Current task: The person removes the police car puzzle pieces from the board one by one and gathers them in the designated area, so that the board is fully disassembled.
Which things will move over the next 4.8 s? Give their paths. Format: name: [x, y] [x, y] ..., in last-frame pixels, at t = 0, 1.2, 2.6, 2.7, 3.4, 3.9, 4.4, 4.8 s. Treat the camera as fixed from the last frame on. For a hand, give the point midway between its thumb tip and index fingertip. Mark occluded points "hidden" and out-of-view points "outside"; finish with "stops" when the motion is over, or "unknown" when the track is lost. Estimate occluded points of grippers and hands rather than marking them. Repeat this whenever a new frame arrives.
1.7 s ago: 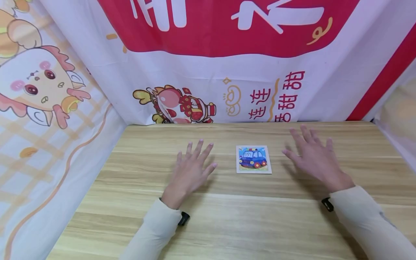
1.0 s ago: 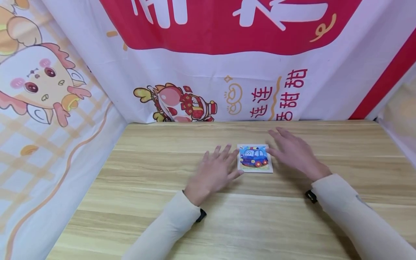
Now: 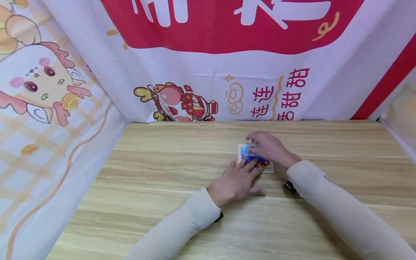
light blue sky corner puzzle piece: [244, 149] [244, 149] [244, 151] [244, 151] [244, 150] [245, 149] [245, 148] [256, 143]
right hand: [244, 145] [241, 149] [242, 149] [241, 149] [240, 148] [240, 147] [242, 145] [252, 139]

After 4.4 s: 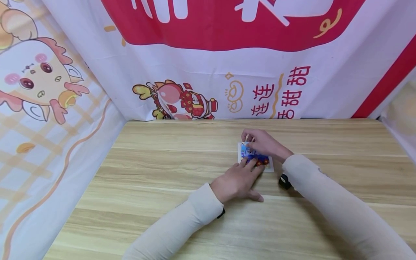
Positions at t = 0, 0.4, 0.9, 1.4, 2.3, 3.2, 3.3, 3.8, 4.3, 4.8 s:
light blue sky corner puzzle piece: [245, 147] [256, 142] [278, 138] [289, 138] stops
right hand: [242, 143] [253, 138] [274, 134] [284, 134] [283, 134] [280, 134] [276, 134] [253, 143] [247, 148] [247, 149]

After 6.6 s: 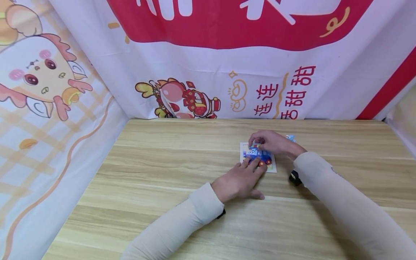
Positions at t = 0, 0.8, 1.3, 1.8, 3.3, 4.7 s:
puzzle piece with police siren lights: [255, 147] [260, 145] [276, 141] [293, 138] [307, 140] [307, 140]
right hand: [250, 146] [256, 140] [273, 137] [291, 134] [305, 135] [305, 136]

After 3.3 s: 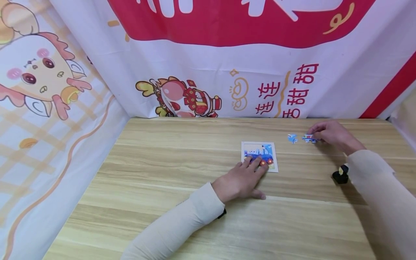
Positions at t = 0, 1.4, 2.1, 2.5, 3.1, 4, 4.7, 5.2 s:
right hand: [307, 134] [308, 135] [288, 134] [273, 139] [262, 146] [262, 150] [262, 149] [261, 146]

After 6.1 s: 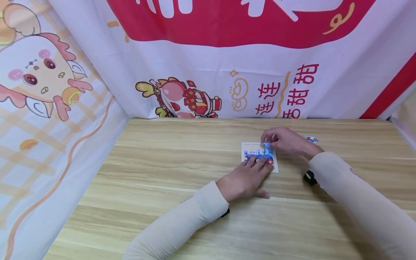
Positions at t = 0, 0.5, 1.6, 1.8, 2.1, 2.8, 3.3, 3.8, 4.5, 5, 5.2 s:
blue corner puzzle piece: [268, 147] [279, 141] [328, 139] stops
right hand: [262, 144] [274, 137] [323, 132] [324, 133] [323, 136] [324, 137] [324, 136] [324, 136] [312, 133] [274, 135] [261, 139]

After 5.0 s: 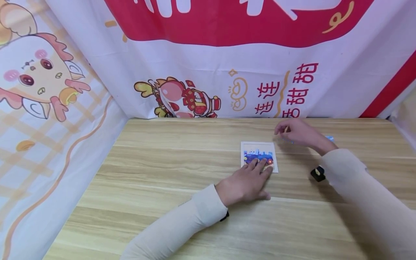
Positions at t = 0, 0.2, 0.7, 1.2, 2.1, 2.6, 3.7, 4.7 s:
dark blue car-front puzzle piece: [249, 155] [249, 155] [249, 155] [249, 155] [250, 155] [250, 154] [272, 146] [296, 147]
right hand: [274, 135] [261, 139] [245, 147] [246, 148] [245, 150] [244, 150] [265, 141] [290, 143]

